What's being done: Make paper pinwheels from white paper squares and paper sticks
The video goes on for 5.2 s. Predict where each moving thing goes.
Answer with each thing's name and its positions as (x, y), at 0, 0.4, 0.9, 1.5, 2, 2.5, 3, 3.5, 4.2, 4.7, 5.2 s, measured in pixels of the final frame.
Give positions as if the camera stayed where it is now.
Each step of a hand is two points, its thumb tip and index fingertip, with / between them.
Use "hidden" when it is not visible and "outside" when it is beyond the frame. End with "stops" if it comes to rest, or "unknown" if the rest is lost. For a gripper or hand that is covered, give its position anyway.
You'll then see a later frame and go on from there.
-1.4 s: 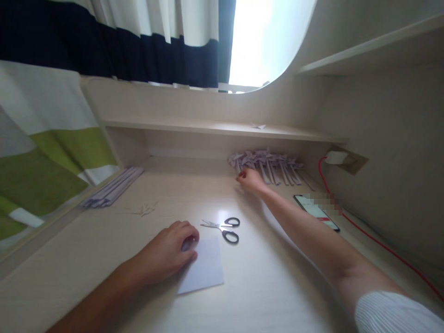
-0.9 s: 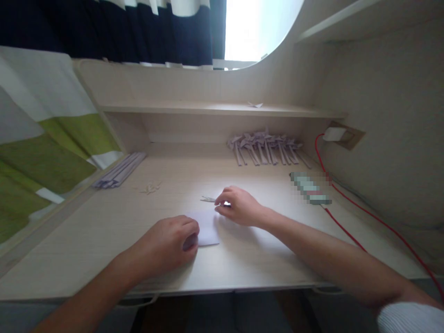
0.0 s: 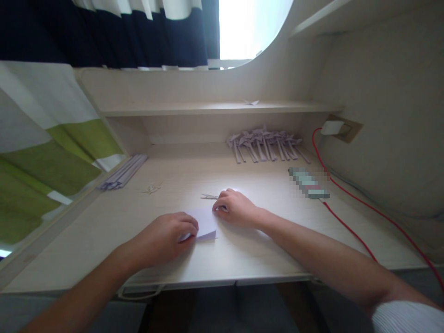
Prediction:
white paper square: (202, 222) (202, 223) (177, 199) outside outside outside outside (62, 221) (198, 168) (219, 143) (224, 144)
left hand: (193, 236)/(198, 243) (188, 226)/(189, 230) (163, 195)/(169, 188) outside outside (43, 211)/(21, 207) outside/(17, 219) (34, 214)/(39, 220) (185, 155)/(176, 162) (209, 132)/(202, 139) (212, 134)/(203, 141)
right hand: (218, 209)/(214, 212) (220, 204)/(212, 204) (223, 194)/(216, 194) (189, 191)/(187, 193) (159, 196)/(157, 199) (169, 190)/(169, 193) (149, 198)/(149, 201) (130, 199)/(136, 199) (213, 159)/(224, 164) (243, 147)/(239, 130) (241, 146)/(239, 139)

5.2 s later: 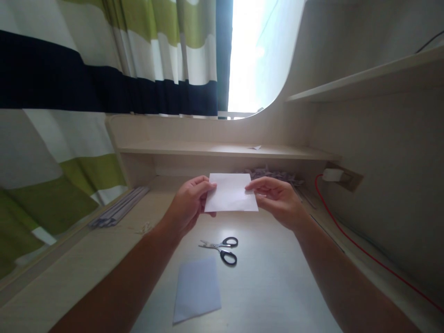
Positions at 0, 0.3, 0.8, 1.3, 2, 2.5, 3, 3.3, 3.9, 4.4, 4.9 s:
white paper square: (231, 192) (233, 187) (239, 187) (242, 188) (234, 195) (178, 218) (63, 201) (31, 195) (47, 201) (144, 193) (223, 253)
left hand: (220, 185)/(211, 190) (224, 189)/(219, 192) (225, 196)/(224, 192) (225, 201)/(227, 199) (222, 203)/(222, 210) (54, 192)/(2, 185) (38, 191)/(44, 185) (19, 200)/(35, 196) (5, 208)/(7, 209) outside (198, 237)/(212, 232)
right hand: (249, 199)/(246, 191) (250, 195)/(250, 194) (254, 188)/(257, 191) (257, 186)/(264, 187) (249, 192)/(249, 190) (185, 213)/(185, 214) (74, 185)/(72, 186) (20, 192)/(42, 174) (63, 187)/(81, 172) (145, 184)/(146, 181) (222, 233)/(219, 225)

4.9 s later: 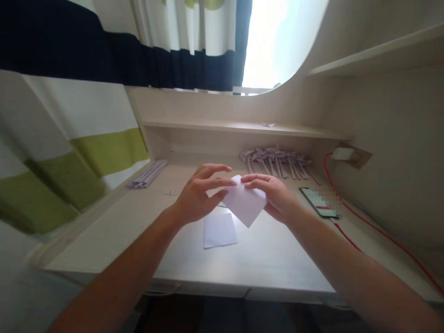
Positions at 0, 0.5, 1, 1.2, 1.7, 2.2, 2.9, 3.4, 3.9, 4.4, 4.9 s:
white paper square: (245, 200) (261, 206) (255, 176) (259, 158) (261, 173) (259, 195) (257, 207) (255, 191) (253, 194) (246, 212) (247, 200)
left hand: (225, 188)/(236, 184) (239, 198)/(259, 190) (247, 176)/(249, 178) (251, 159)/(250, 162) (252, 165)/(244, 171) (241, 168)/(238, 187) (243, 211)/(246, 200) (243, 195)/(241, 196) (237, 189)/(233, 187) (245, 202)/(245, 204) (246, 197)/(243, 201)
right hand: (244, 185)/(241, 182) (265, 196)/(260, 192) (275, 166)/(266, 180) (273, 158)/(273, 161) (271, 169)/(271, 174) (268, 192)/(274, 198) (264, 201)/(269, 204) (271, 207)/(266, 189) (263, 196)/(264, 200) (264, 217)/(257, 208) (263, 210)/(260, 208)

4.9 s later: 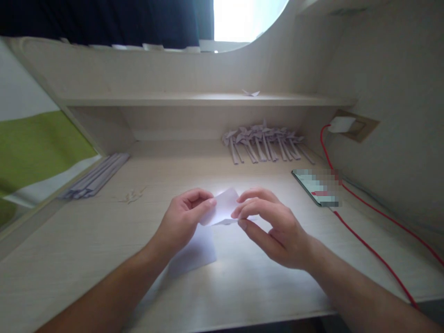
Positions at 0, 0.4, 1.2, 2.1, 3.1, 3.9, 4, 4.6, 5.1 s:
white paper square: (222, 207) (232, 206) (230, 220) (231, 221) (230, 213) (226, 210) (227, 211) (234, 213) (233, 212)
left hand: (221, 202)/(217, 207) (224, 216)/(218, 214) (226, 209)/(230, 216) (227, 213)/(230, 214) (220, 208)/(222, 205) (218, 206)/(221, 211) (219, 206)/(222, 211) (224, 209)/(226, 215) (226, 211)/(228, 218)
right hand: (245, 222)/(239, 222) (251, 201)/(250, 204) (245, 211)/(246, 214) (245, 210)/(245, 213) (242, 207)/(245, 204) (235, 201)/(234, 201) (237, 200)/(236, 202) (242, 193)/(243, 200) (237, 200)/(236, 207)

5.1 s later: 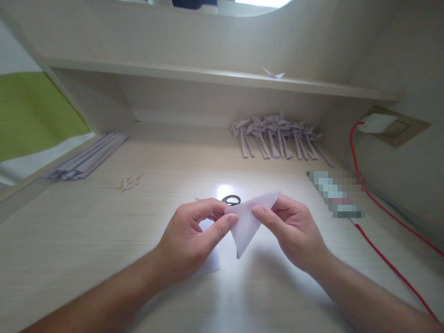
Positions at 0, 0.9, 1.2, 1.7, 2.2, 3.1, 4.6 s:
white paper square: (246, 220) (248, 226) (249, 227) (246, 229) (245, 212) (232, 207) (224, 199)
left hand: (236, 218)/(238, 226) (237, 222)/(238, 232) (235, 223)/(236, 234) (236, 220)/(233, 234) (234, 216)/(231, 233) (234, 209)/(229, 227) (227, 199)/(222, 217)
right hand: (253, 206)/(250, 213) (258, 202)/(255, 214) (260, 202)/(258, 217) (268, 198)/(260, 213) (234, 234)/(236, 241) (236, 229)/(239, 251) (239, 230)/(242, 240)

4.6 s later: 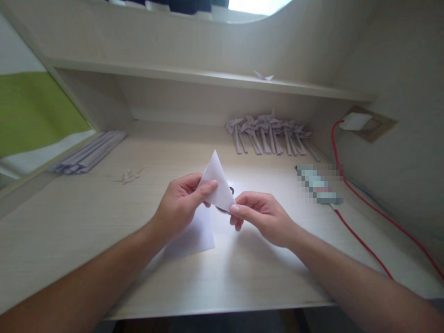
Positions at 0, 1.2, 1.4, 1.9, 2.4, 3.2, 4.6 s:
white paper square: (217, 184) (218, 185) (219, 188) (225, 194) (227, 192) (231, 199) (235, 219)
left hand: (219, 183)/(215, 199) (219, 184)/(219, 185) (221, 188)/(222, 189) (226, 195)/(225, 199) (226, 194)/(219, 209) (230, 200)/(227, 212) (233, 216)/(221, 227)
right hand: (229, 208)/(233, 219) (229, 209)/(233, 219) (229, 210)/(230, 218) (229, 210)/(232, 220) (230, 209)/(232, 219) (234, 203)/(233, 213) (244, 189)/(242, 201)

